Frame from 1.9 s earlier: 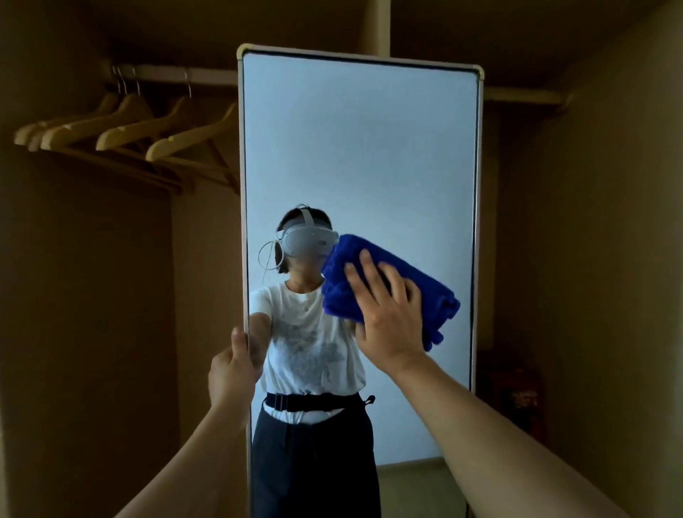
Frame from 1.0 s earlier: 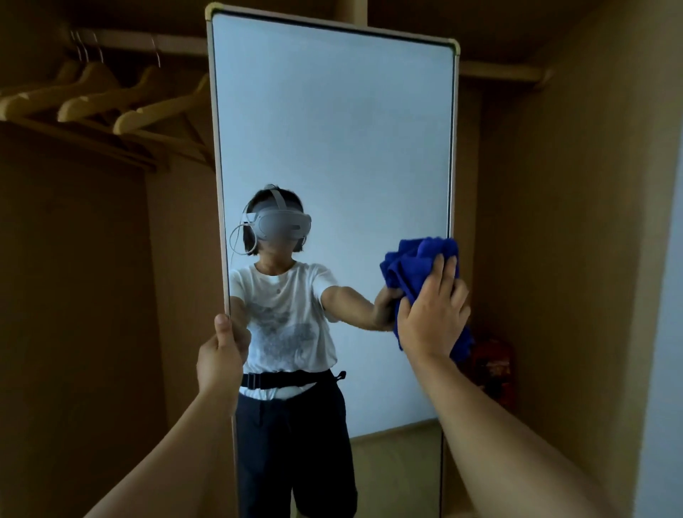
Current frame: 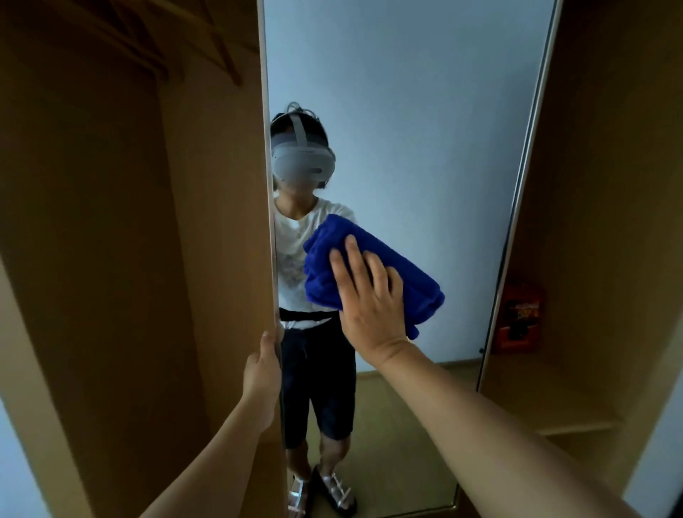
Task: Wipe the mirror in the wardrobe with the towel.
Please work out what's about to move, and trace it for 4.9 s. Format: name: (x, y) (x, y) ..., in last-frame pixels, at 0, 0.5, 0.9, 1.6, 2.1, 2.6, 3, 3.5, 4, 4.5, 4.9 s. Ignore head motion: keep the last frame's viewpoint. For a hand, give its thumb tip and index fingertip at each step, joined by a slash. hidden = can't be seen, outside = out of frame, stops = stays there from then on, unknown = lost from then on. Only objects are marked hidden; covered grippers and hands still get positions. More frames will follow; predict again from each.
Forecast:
blue towel: (369, 276) (333, 326) (335, 401) (333, 496) (331, 512) (369, 515) (424, 508) (419, 497) (453, 455) (442, 501) outside
left hand: (263, 330)/(273, 345) (265, 384)/(279, 385) (270, 386)/(283, 391) (275, 445)/(296, 452) (276, 442)/(282, 426) (273, 435)/(280, 421) (271, 442)/(276, 426) (270, 444)/(277, 429) (269, 448)/(281, 438) (271, 453)/(283, 449) (272, 455)/(288, 460)
right hand: (349, 282)/(340, 248) (305, 331)/(290, 313) (308, 413)/(292, 396) (314, 512)/(297, 496) outside/(299, 517) outside/(335, 517) (399, 513)/(397, 492) (385, 497)/(402, 482) (426, 450)/(453, 432) (419, 491)/(450, 479) (391, 516)/(417, 499)

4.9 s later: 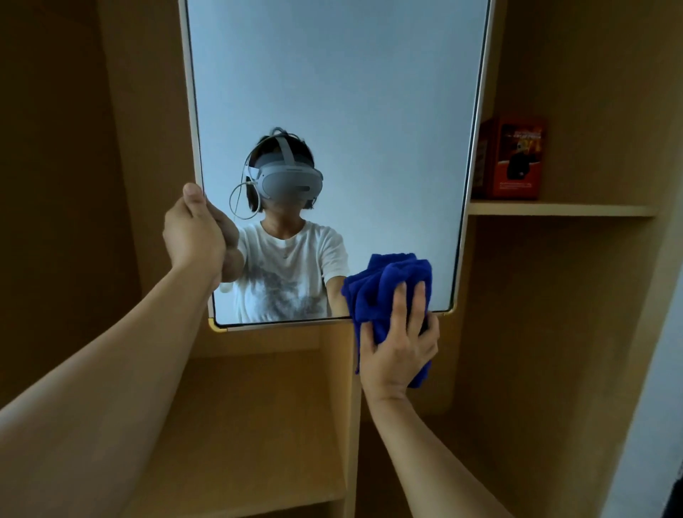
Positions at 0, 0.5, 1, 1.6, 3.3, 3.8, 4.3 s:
blue towel: (392, 312) (291, 330) (283, 335) (376, 333) (434, 359) (400, 369) (427, 368)
left hand: (184, 184)/(212, 207) (184, 180)/(213, 204) (185, 180)/(212, 207) (183, 180)/(210, 209) (167, 180)/(201, 205) (162, 178)/(197, 208) (162, 180)/(202, 205)
right hand: (365, 315)/(401, 281) (266, 344)/(249, 311) (261, 350)/(235, 323) (353, 346)/(342, 313) (471, 332)/(459, 314) (430, 325)/(400, 325) (454, 325)/(426, 323)

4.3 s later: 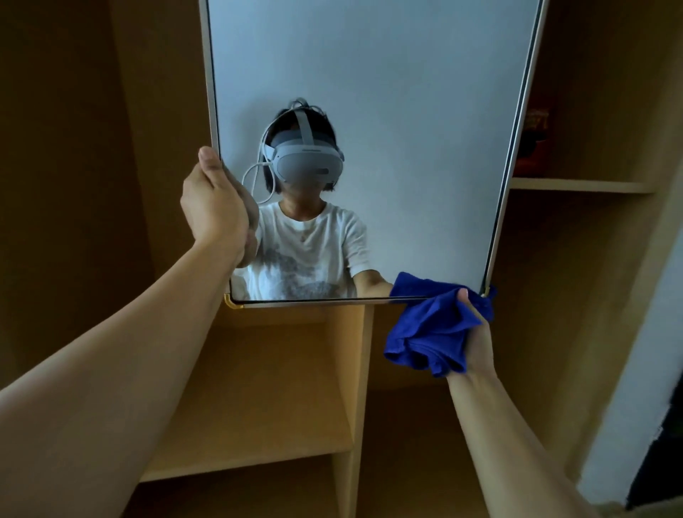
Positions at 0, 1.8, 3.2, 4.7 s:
blue towel: (435, 329) (210, 365) (508, 273) outside
left hand: (195, 146)/(229, 172) (191, 138)/(226, 189) (199, 144)/(229, 185) outside
right hand: (462, 291)/(436, 288) (195, 331)/(180, 341) (502, 239)/(496, 228) outside

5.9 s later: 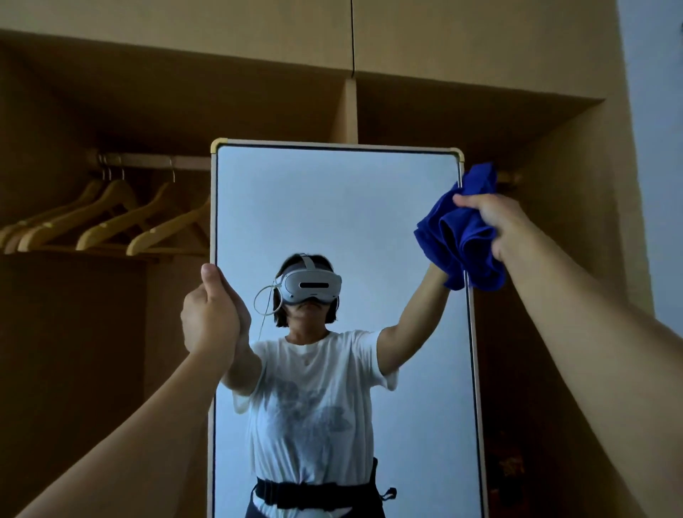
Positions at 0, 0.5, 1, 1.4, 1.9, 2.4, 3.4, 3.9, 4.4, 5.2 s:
blue towel: (465, 229) (448, 162) (364, 164) (361, 164) (316, 157) (274, 152) (334, 203) (386, 144) (359, 214) (346, 130)
left hand: (201, 264)/(230, 290) (199, 264)/(230, 290) (197, 264)/(229, 296) (195, 263)/(230, 298) (193, 263)/(227, 302) (194, 261)/(229, 299) (210, 316)/(222, 311) (209, 315)/(224, 321) (210, 316)/(222, 312) (204, 318)/(225, 330)
right hand: (446, 201)/(455, 200) (438, 152)/(467, 125) (343, 143)/(352, 138) (341, 139)/(351, 137) (276, 136)/(289, 130) (212, 141)/(210, 100) (342, 198)/(325, 152) (438, 149)/(441, 79) (352, 204)/(379, 144) (355, 106)/(367, 56)

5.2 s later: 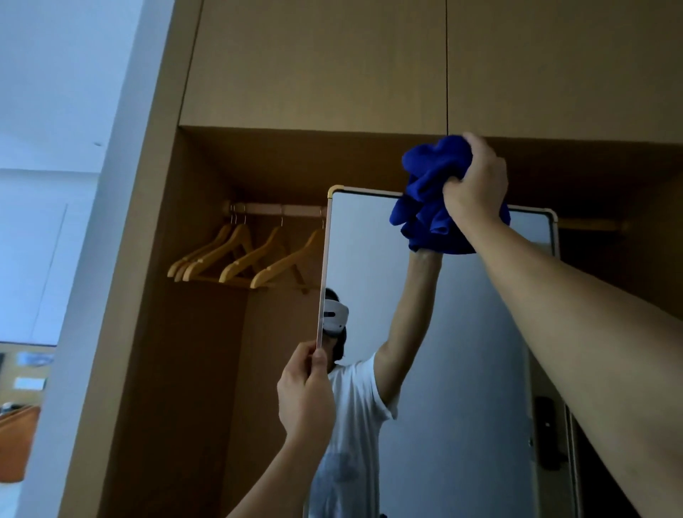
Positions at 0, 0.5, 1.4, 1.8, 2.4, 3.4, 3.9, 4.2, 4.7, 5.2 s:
blue towel: (444, 192) (414, 197) (464, 142) (453, 201) (429, 184) (309, 396) (320, 461) (265, 488) (295, 428) (315, 446)
left hand: (315, 350)/(332, 362) (316, 351)/(332, 365) (313, 352)/(328, 368) (316, 351)/(329, 366) (310, 301)/(331, 326) (287, 386)/(313, 382) (327, 446)/(318, 421) (247, 470)/(249, 456) (276, 405)/(283, 406) (328, 430)/(314, 421)
right hand: (454, 173)/(468, 132) (409, 175)/(410, 169) (464, 134)/(465, 126) (451, 172)/(456, 170) (423, 165)/(429, 164) (320, 400)/(337, 348) (318, 456)/(314, 416) (477, 449)/(463, 452) (617, 501)/outside (595, 505)/(572, 504)

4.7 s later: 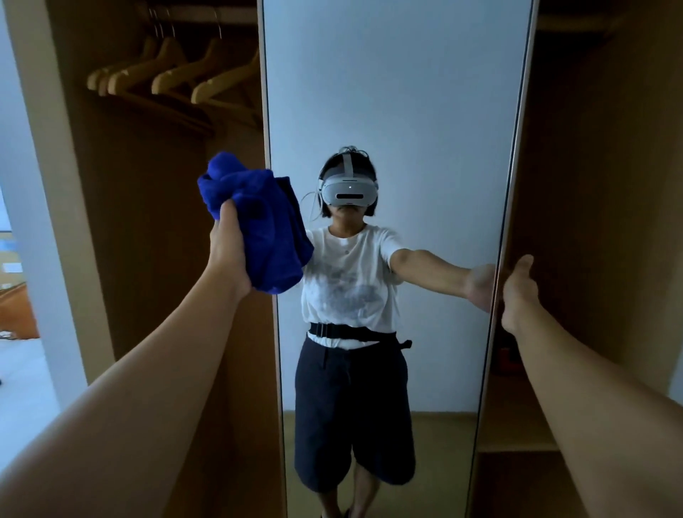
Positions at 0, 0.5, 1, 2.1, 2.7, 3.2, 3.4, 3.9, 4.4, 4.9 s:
blue towel: (256, 222) (278, 240) (279, 361) (280, 413) (288, 470) outside outside outside outside (509, 426)
left hand: (232, 198)/(243, 208) (288, 226)/(275, 221) (294, 349)/(284, 338) (296, 408)/(283, 388) (299, 472)/(288, 447) outside/(290, 497) outside/(293, 507) outside (397, 506)/(403, 509) (341, 351)/(350, 359)
right hand: (522, 258)/(508, 282) (506, 267)/(490, 274) (502, 267)/(491, 267) (466, 402)/(473, 387) (474, 402)/(474, 392) (472, 400)/(470, 384) (473, 401)/(472, 384) (477, 410)/(473, 393) (376, 501)/(378, 476) (525, 406)/(514, 393)

